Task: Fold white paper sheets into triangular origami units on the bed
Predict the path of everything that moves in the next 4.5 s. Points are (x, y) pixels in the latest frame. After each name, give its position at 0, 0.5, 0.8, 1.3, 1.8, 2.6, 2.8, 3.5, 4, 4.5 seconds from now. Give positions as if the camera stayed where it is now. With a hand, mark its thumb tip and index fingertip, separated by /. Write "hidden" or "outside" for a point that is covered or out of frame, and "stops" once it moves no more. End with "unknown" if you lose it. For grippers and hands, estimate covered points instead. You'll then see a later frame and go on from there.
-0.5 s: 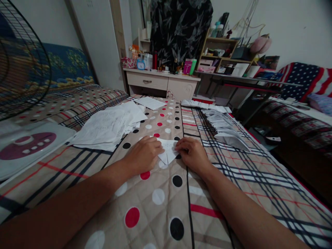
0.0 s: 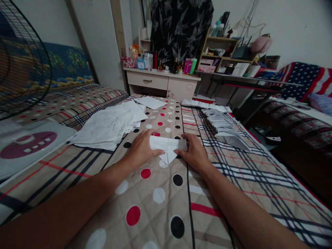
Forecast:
folded white paper sheet: (168, 149) (170, 143) (175, 144) (174, 141) (170, 144) (165, 142) (167, 142) (168, 144) stops
left hand: (162, 152)/(158, 134) (164, 141)/(158, 131) (167, 139)/(164, 137) (170, 139)/(167, 135) (172, 141)/(168, 137) (155, 130)/(153, 134) (154, 131)/(153, 133) (155, 128)/(155, 138) (159, 139)/(157, 135) (151, 141)/(156, 146)
right hand: (177, 151)/(180, 138) (178, 145)/(179, 138) (179, 142)/(181, 138) (179, 141)/(182, 137) (182, 137)/(181, 140) (177, 146)/(179, 148) (179, 144)/(182, 148) (181, 142)/(183, 146) (181, 140)/(182, 140) (182, 147)/(179, 151)

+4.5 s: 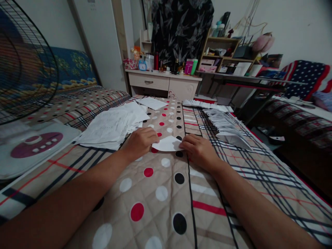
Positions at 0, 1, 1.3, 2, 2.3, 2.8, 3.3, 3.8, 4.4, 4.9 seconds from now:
left hand: (153, 141)/(158, 145) (167, 145)/(168, 147) (167, 144)/(167, 145) (166, 144)/(164, 144) (164, 144)/(162, 144) (162, 144)/(157, 145) (162, 145)/(158, 145) (163, 145)/(157, 146) (162, 146)/(157, 146) (164, 150)/(157, 144)
right hand: (184, 147)/(181, 150) (182, 146)/(185, 151) (182, 145)/(187, 151) (184, 148)/(190, 152) (184, 148)/(191, 152) (184, 149)/(191, 153) (184, 148)/(190, 152) (184, 148)/(190, 151) (184, 149)/(190, 151) (184, 148)/(188, 149)

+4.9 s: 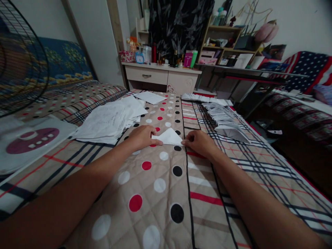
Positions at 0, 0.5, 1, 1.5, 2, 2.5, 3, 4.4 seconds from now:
folded white paper sheet: (169, 138) (169, 123) (168, 122) (165, 119) (170, 125) stops
left hand: (162, 144)/(155, 138) (163, 126)/(157, 125) (167, 129)/(163, 129) (171, 130)/(168, 129) (175, 134)/(171, 133) (172, 132)/(168, 131) (162, 125)/(164, 132) (146, 119)/(145, 115)
right hand: (183, 142)/(186, 142) (183, 128)/(189, 132) (183, 126)/(189, 130) (178, 130)/(182, 127) (173, 133)/(174, 137) (181, 129)/(178, 137) (188, 127)/(187, 133) (182, 138)/(185, 146)

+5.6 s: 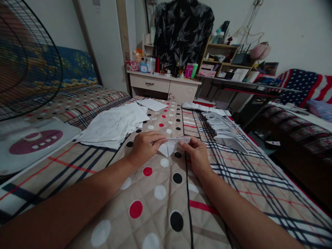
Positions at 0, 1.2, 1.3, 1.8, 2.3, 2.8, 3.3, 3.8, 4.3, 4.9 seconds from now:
folded white paper sheet: (170, 145) (167, 151) (165, 151) (159, 147) (168, 130) (162, 137) (168, 145) (171, 147) (178, 145) (175, 147)
left hand: (167, 139)/(167, 139) (172, 140)/(167, 139) (172, 139)/(167, 138) (151, 120)/(153, 132) (164, 131)/(164, 142) (165, 131)/(163, 136) (169, 135)/(169, 143) (169, 139)/(170, 136) (166, 146)/(175, 141) (163, 151)/(166, 150)
right hand: (179, 142)/(180, 142) (172, 143)/(171, 149) (171, 145)/(170, 150) (173, 149)/(171, 152) (176, 142)/(174, 145) (171, 147)/(172, 154) (175, 141)/(176, 154) (172, 145)/(175, 150) (181, 142)/(183, 149) (182, 143)/(182, 148)

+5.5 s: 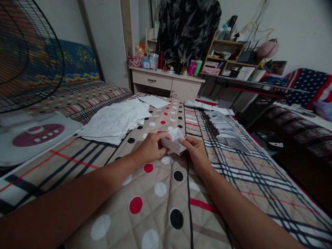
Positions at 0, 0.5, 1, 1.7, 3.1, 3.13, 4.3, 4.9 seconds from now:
folded white paper sheet: (174, 142) (173, 144) (174, 146) (171, 151) (173, 158) (173, 157) (175, 138) (170, 140)
left hand: (168, 149)/(171, 145) (175, 149)/(172, 144) (169, 140)/(171, 137) (174, 139)/(172, 135) (180, 144)/(177, 146) (181, 146)/(178, 145) (173, 135)/(171, 135) (166, 129)/(166, 130)
right hand: (180, 138)/(178, 145) (179, 139)/(177, 137) (179, 139)/(180, 148) (176, 143)/(176, 150) (180, 139)/(179, 149) (181, 138)/(180, 148) (172, 145)/(172, 142) (183, 137)/(175, 145)

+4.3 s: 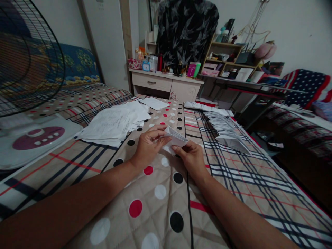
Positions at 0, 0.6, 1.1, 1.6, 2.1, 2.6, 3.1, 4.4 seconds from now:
folded white paper sheet: (174, 140) (169, 142) (173, 148) (175, 143) (176, 147) (174, 155) (172, 157) (172, 146)
left hand: (172, 137)/(171, 137) (166, 131)/(165, 132) (169, 137)/(166, 137) (166, 132)/(168, 129) (174, 147)/(175, 136) (169, 144)/(174, 139) (172, 142)/(174, 144) (176, 144)/(173, 142)
right hand: (171, 147)/(172, 144) (182, 139)/(174, 147) (171, 146)/(164, 146) (177, 141)/(179, 139) (177, 142)/(178, 143) (176, 143)/(179, 145) (173, 143)/(180, 150) (178, 142)/(182, 137)

